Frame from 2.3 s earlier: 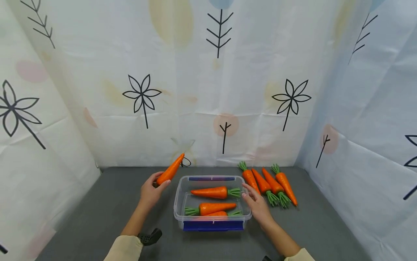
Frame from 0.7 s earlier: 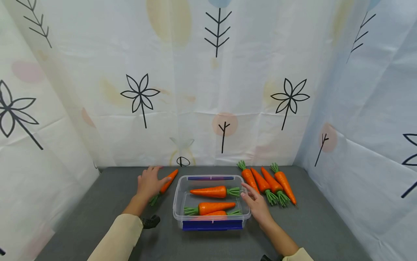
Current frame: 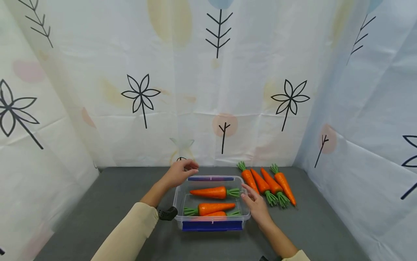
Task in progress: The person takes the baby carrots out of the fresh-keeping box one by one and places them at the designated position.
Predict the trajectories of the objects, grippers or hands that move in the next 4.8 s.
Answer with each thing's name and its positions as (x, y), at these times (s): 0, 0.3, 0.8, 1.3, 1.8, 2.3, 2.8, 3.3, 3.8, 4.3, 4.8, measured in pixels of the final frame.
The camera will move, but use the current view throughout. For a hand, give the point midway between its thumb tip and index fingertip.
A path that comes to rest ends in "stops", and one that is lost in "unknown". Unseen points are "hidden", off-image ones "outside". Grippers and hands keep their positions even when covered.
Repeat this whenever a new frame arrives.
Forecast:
orange carrot with green leaves: (214, 193) (214, 193) (215, 192) (216, 196) (216, 194) (212, 187) (204, 180) (184, 168) (164, 170) (157, 175) (159, 177)
left hand: (197, 171) (205, 179) (209, 192) (206, 200) (210, 196) (205, 188) (195, 183) (176, 175) (157, 175) (149, 180) (150, 183)

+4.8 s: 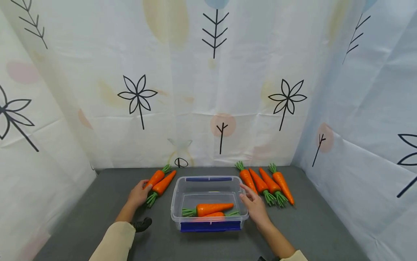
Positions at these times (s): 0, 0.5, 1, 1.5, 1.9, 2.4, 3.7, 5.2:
orange carrot with green leaves: (209, 209) (209, 209) (209, 209) (209, 209) (209, 209) (209, 209) (210, 208) (194, 179)
left hand: (148, 184) (147, 186) (148, 187) (155, 176) (173, 169) (199, 181) (212, 207) (195, 180)

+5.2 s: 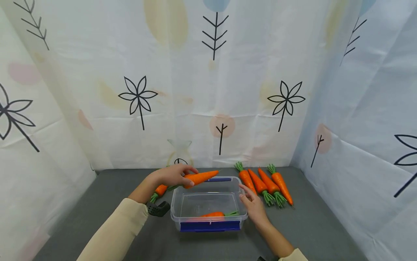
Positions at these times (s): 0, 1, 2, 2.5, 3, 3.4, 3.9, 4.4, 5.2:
orange carrot with green leaves: (194, 179) (159, 167) (140, 187) stops
left hand: (195, 181) (156, 171) (135, 191) (135, 192) (134, 192) (136, 192) (143, 181) (169, 173) (205, 194)

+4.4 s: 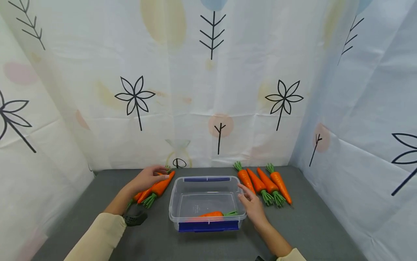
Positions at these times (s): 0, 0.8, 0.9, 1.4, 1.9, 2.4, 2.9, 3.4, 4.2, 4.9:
orange carrot with green leaves: (213, 215) (213, 215) (213, 215) (213, 215) (213, 215) (215, 211) (209, 200) (197, 183) (153, 168) (134, 176)
left hand: (167, 174) (204, 195) (206, 198) (210, 210) (212, 214) (216, 213) (208, 201) (194, 184) (148, 172) (128, 181)

